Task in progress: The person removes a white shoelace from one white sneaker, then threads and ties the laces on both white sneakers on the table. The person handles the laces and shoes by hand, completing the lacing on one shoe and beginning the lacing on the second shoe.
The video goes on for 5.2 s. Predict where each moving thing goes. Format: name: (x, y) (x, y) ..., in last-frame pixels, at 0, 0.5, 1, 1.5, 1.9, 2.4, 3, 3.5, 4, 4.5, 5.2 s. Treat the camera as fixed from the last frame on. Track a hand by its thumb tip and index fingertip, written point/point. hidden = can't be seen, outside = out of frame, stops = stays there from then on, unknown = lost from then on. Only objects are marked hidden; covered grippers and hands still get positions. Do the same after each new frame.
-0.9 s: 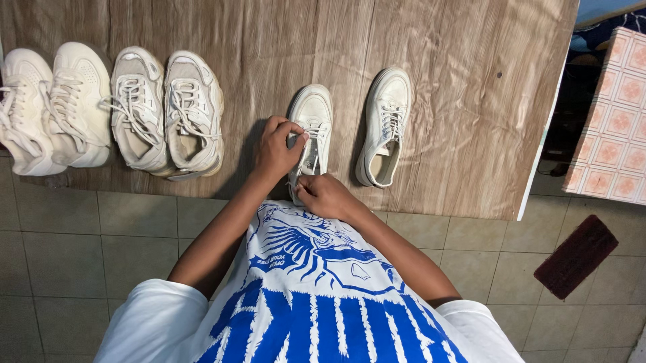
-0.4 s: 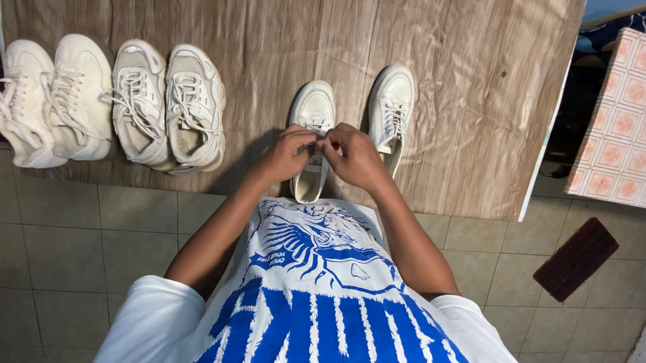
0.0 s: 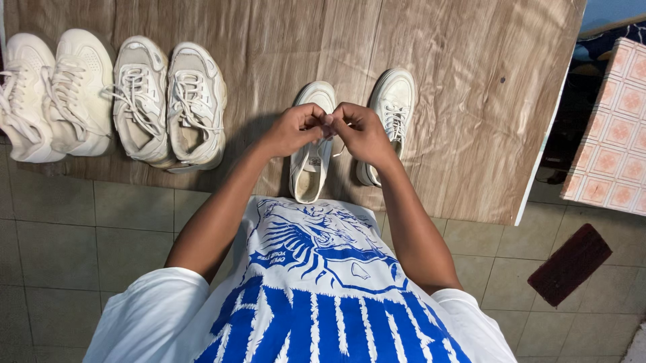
left hand: (323, 132)/(328, 123) (326, 121)/(332, 106) (238, 100)/(245, 105) (283, 135)/(284, 133) (296, 140)/(295, 136) (308, 144)/(307, 140) (318, 163)/(309, 144) (302, 153)/(304, 135) (294, 150)/(303, 141) (301, 145)/(306, 140) (305, 156)/(306, 153)
right hand: (330, 119)/(334, 130) (339, 119)/(345, 127) (374, 135)/(378, 139) (371, 129)/(363, 119) (379, 137)/(375, 117) (374, 133)/(368, 133) (407, 119)/(405, 86) (385, 116)/(377, 114) (362, 115)/(355, 112) (328, 151)/(327, 144) (322, 155)/(323, 151)

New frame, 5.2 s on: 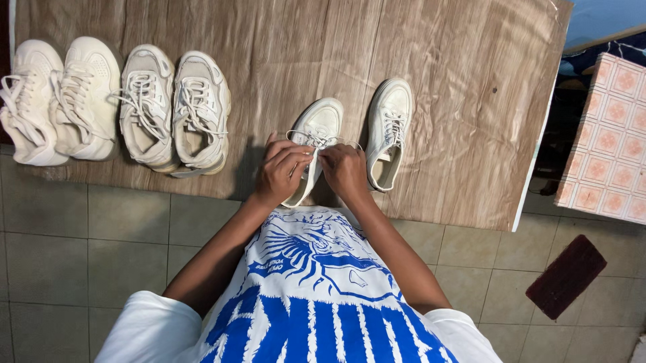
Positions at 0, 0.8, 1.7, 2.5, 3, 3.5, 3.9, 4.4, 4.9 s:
white low-top sneaker: (314, 150) (314, 150) (312, 147) (301, 148) (321, 134) (313, 133) stops
white shoelace: (319, 142) (317, 141) (312, 143) (300, 151) (321, 137) (311, 132) (314, 125) (308, 120) (313, 124)
left hand: (306, 161)/(307, 158) (311, 157)/(311, 152) (304, 168)/(298, 168) (268, 184)/(271, 190) (281, 176)/(279, 183) (283, 136)/(288, 148) (302, 111)/(307, 119) (278, 91)/(285, 97) (259, 87)/(269, 88)
right hand: (322, 160)/(323, 157) (324, 157)/(326, 145) (345, 156)/(349, 142) (311, 168)/(327, 156) (327, 144)/(339, 127) (312, 150)/(318, 146) (314, 134)/(315, 125) (320, 131)/(318, 118) (372, 99)/(361, 102)

